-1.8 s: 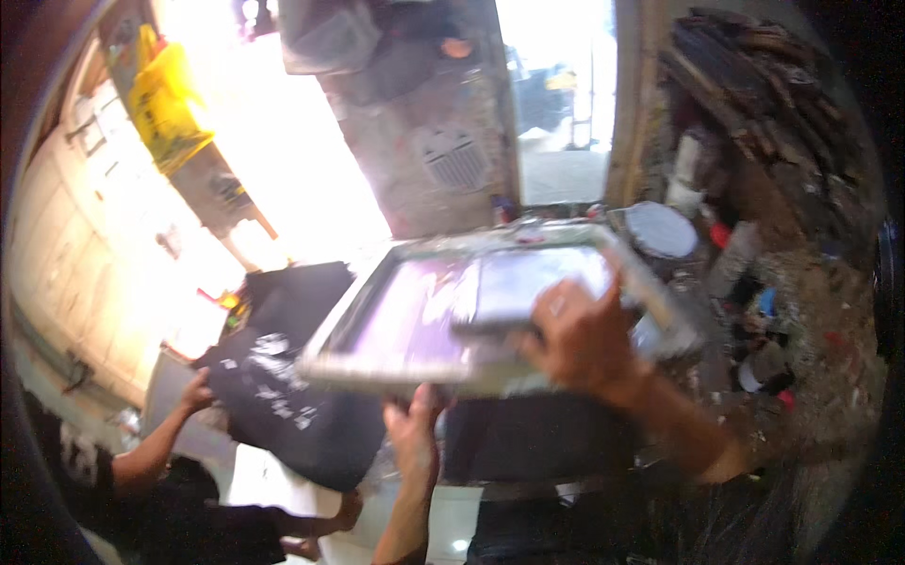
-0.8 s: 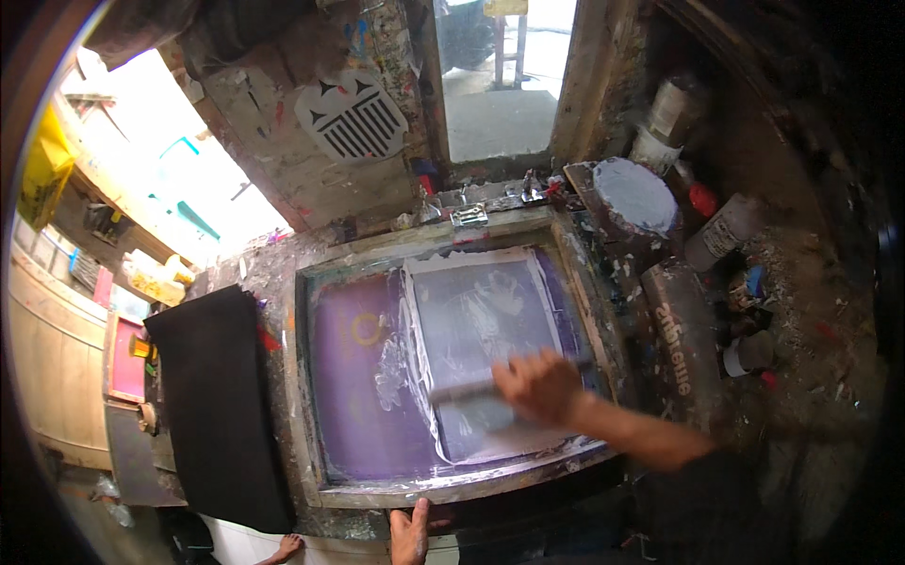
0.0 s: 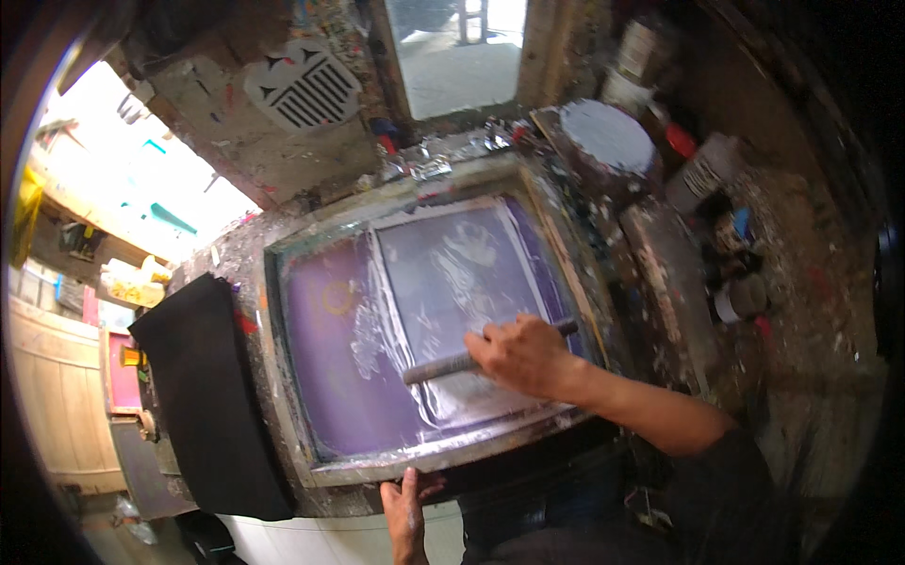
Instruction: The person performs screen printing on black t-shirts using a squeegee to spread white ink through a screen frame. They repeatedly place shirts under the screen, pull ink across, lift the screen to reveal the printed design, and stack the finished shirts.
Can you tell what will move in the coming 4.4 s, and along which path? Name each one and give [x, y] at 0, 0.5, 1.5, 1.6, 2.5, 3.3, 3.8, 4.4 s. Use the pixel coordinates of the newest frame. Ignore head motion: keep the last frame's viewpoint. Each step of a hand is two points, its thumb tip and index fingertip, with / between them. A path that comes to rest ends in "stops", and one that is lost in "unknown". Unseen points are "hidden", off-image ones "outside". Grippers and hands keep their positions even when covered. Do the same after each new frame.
wooden screen frame with purple mesh: [421, 322] [439, 340] [298, 121] [296, 129] [275, 139] [276, 127] [287, 117] [293, 124]
squeegee: [491, 353] [517, 420] outside outside outside outside outside outside
black fabric piece: [523, 455] [523, 455] [246, 436] [215, 438] [197, 428] [188, 426] [186, 427] [134, 469]
left hand: [410, 466]/[406, 479] [380, 480]/[372, 459] [188, 503]/[187, 497] [203, 524]/[203, 523] [207, 432]/[200, 424] [214, 394]/[219, 399] [232, 390]/[222, 396] [217, 386]/[211, 381]
right hand: [481, 352]/[489, 349] [484, 444]/[527, 415] outside outside outside outside outside [242, 18]/outside

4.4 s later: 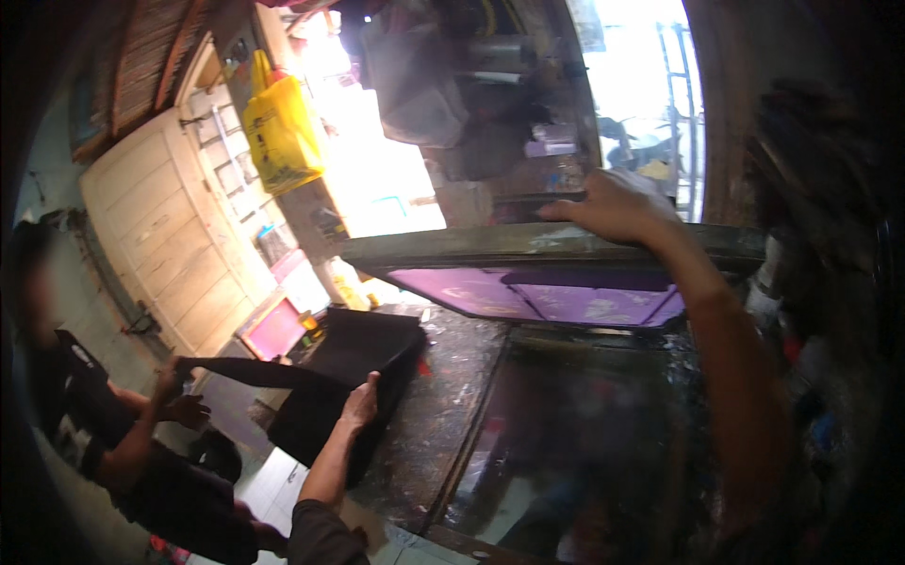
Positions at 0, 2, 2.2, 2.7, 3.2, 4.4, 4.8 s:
wooden screen frame with purple mesh: [544, 278] [578, 295] [572, 287] [563, 279] [568, 284] [542, 439] [538, 439]
squeegee: [563, 208] hidden hidden hidden hidden [591, 377] [586, 354]
black fabric piece: hidden [576, 460] [573, 458] [579, 456] [578, 462] [538, 526] [538, 526]
left hand: [375, 390]/[371, 385] [467, 456]/[472, 429] [470, 458]/[475, 429] [480, 453]/[486, 422] [473, 453]/[479, 421] [449, 510]/[443, 520] [447, 509]/[433, 516]
right hand: [541, 222]/[577, 203] [527, 211]/[552, 171] [523, 201]/[548, 170] [523, 190]/[549, 167] [504, 189]/[540, 165] [578, 387]/[587, 376] [567, 359]/[583, 348]

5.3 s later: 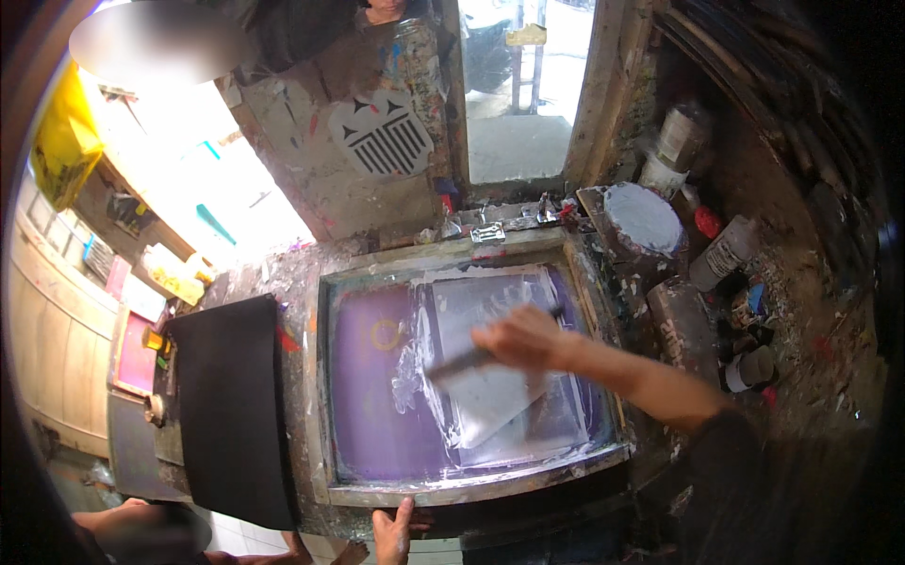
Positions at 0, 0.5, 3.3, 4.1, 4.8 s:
wooden screen frame with purple mesh: [460, 371] [457, 371] [503, 386] [456, 369] [457, 378]
squeegee: [495, 350] [519, 401] [526, 376] [494, 280] [501, 325]
left hand: [405, 497]/[398, 505] [397, 502]/[391, 513] [395, 490]/[342, 450] [409, 494]/[394, 501] [409, 513]/[397, 508]
right hand: [485, 349]/[489, 341] [509, 398]/[517, 398] [487, 412]/[522, 338] [479, 292]/[487, 277] [484, 335]/[501, 316]

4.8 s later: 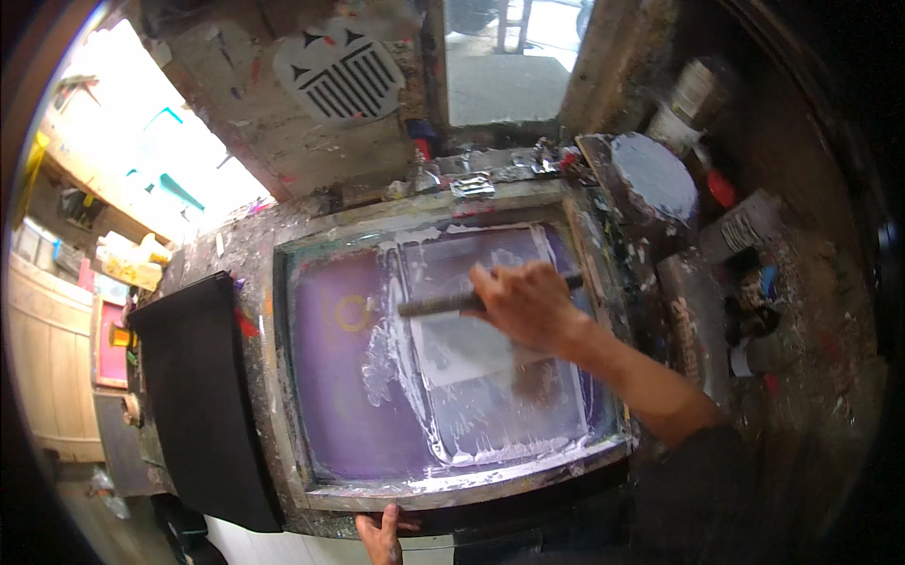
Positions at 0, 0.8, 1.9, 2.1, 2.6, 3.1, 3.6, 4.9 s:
wooden screen frame with purple mesh: [438, 350] [495, 442] [327, 195] [397, 146] [447, 96] [450, 381] [433, 342] [431, 348]
squeegee: [489, 298] [557, 417] outside outside outside [528, 430] [503, 385] [495, 358]
black fabric piece: [523, 504] [523, 504] [252, 429] [215, 433] [215, 433] [215, 433] [215, 433] hidden
black fabric piece: hidden hidden [521, 417] [521, 417] [521, 382] [520, 515] stops
left hand: [395, 505]/[383, 496] [286, 499]/[253, 460] [134, 478]/[131, 478] [182, 462]/[158, 456] [457, 502]/[434, 461] [336, 511]/[298, 469] [388, 488]/[362, 473] [375, 507]/[364, 500]
right hand: [469, 310]/[489, 288] [499, 464]/[600, 399] outside outside unknown

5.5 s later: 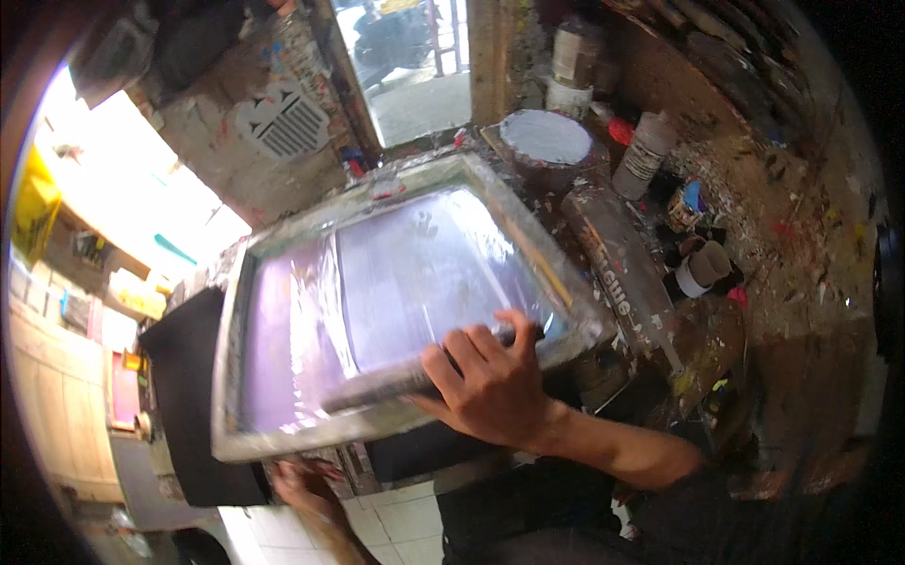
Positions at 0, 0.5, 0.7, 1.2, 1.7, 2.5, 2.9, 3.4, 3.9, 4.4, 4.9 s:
wooden screen frame with purple mesh: [389, 311] [281, 153] [292, 134] [285, 138] [355, 137] [329, 296] [416, 321] [417, 324] [416, 335] [416, 329] [417, 325]
squeegee: [431, 371] [236, 71] [240, 61] [328, 0] [358, 70] [430, 235] [493, 378] [431, 237] [412, 221] [414, 217] [482, 368]
black fabric piece: [438, 449] [438, 325] [437, 324] [265, 426] [250, 438] [250, 438] [250, 438] [250, 438] hidden hidden hidden
black fabric piece: hidden hidden hidden [440, 347] [496, 336] [506, 445] stops
left hand: [276, 460]/[288, 450] [328, 238]/[323, 223] [325, 240]/[321, 230] [145, 470]/[146, 472] [464, 479]/[429, 433] [404, 450]/[359, 421] [390, 458]/[374, 458] [389, 460]/[384, 467] [394, 467]/[391, 480] [390, 462]/[385, 471] [381, 472]/[384, 474]
right hand: [411, 393]/[435, 353] [242, 70]/[320, 49] [237, 46]/[312, 33] [287, 15]/outside [278, 13]/[311, 1] [415, 260]/[452, 202] [488, 385]/[489, 367] [426, 255]/[425, 234] [396, 246]/[408, 225] [400, 232]/[411, 212] [474, 363]/[480, 363]

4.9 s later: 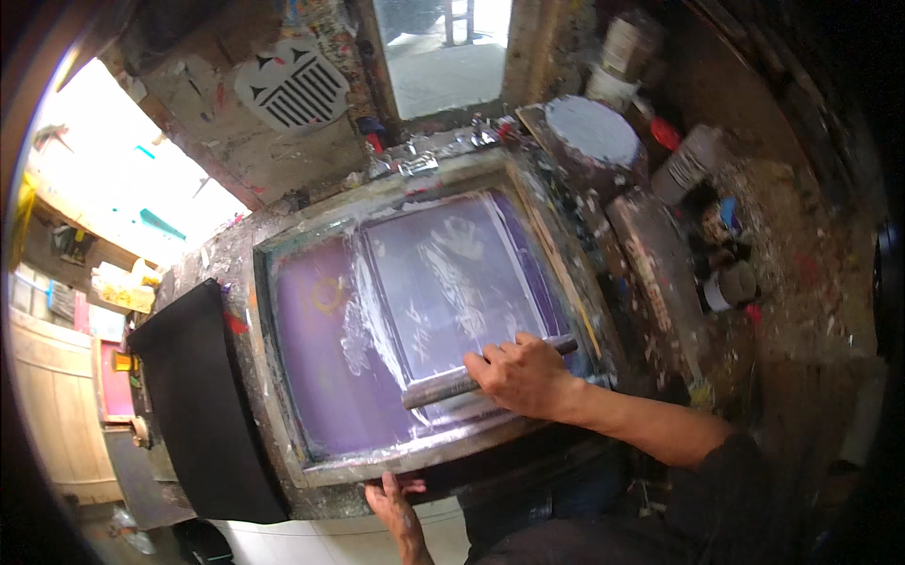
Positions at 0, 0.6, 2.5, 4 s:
wooden screen frame with purple mesh: [417, 318] [409, 330] hidden [350, 350]
squeegee: [489, 373] [470, 323] hidden [475, 353]
left hand: [382, 473]/[383, 471] [297, 478]/[267, 433] [463, 456]/[435, 421] [337, 438]/[331, 428]
right hand: [482, 368]/[488, 368] [447, 372]/[504, 296] unknown

